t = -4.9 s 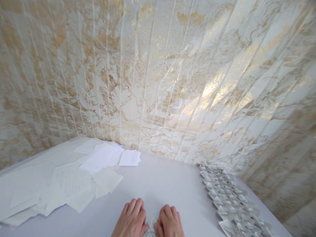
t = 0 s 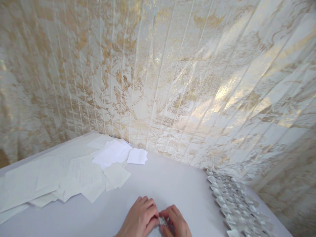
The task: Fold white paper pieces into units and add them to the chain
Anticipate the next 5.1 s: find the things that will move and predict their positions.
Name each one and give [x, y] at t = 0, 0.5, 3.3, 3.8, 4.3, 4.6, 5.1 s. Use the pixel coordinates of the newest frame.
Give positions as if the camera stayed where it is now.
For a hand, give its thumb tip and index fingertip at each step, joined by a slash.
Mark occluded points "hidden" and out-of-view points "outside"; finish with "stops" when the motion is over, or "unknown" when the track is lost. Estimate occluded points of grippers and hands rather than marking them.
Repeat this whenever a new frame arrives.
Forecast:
small folded white paper unit: [162, 222] [161, 222] [164, 226] [162, 214] [160, 221] [159, 224] [163, 221]
left hand: [157, 220]/[157, 223] [156, 223]/[162, 215] [153, 235]/[161, 222] [158, 219]/[158, 212] [161, 216]/[156, 213] [160, 218]/[156, 211] [162, 216]/[152, 229]
right hand: [163, 227]/[158, 222] [164, 229]/[160, 218] [171, 212]/[169, 210] unknown

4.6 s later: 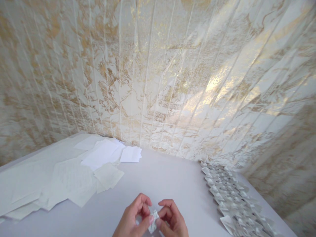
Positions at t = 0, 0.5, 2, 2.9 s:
small folded white paper unit: [153, 221] [157, 217] [155, 213] [155, 218]
left hand: [154, 215]/[150, 208] [156, 213]/[146, 227] [155, 206]/[154, 212] [156, 208]/[154, 221]
right hand: [158, 219]/[158, 207] [161, 213]/[161, 221] [162, 217]/[155, 212] [161, 215]/[158, 214]

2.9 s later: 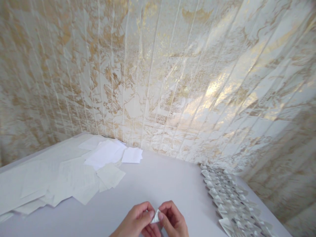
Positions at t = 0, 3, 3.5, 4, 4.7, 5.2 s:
small folded white paper unit: [156, 217] hidden [154, 217] [154, 216] [155, 211] [155, 209]

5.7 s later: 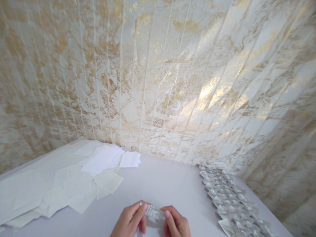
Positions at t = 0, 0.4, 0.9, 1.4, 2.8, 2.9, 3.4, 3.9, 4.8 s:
small folded white paper unit: [154, 213] [154, 218] [152, 221] [152, 221] [150, 225] [149, 227] [152, 227] [151, 229] outside
left hand: [148, 203]/[150, 220] [150, 213]/[154, 214] [141, 221]/[148, 217] [141, 221]/[148, 216] [138, 223]/[148, 217] [138, 222]/[147, 216] [140, 223]/[148, 217] [139, 225]/[148, 218] [150, 217]/[150, 223]
right hand: [165, 210]/[160, 222] [161, 213]/[159, 216] [161, 221]/[156, 214] [162, 224]/[156, 213] [161, 226]/[155, 226] [160, 229]/[153, 227] [158, 235]/[150, 226] outside/[152, 226] outside

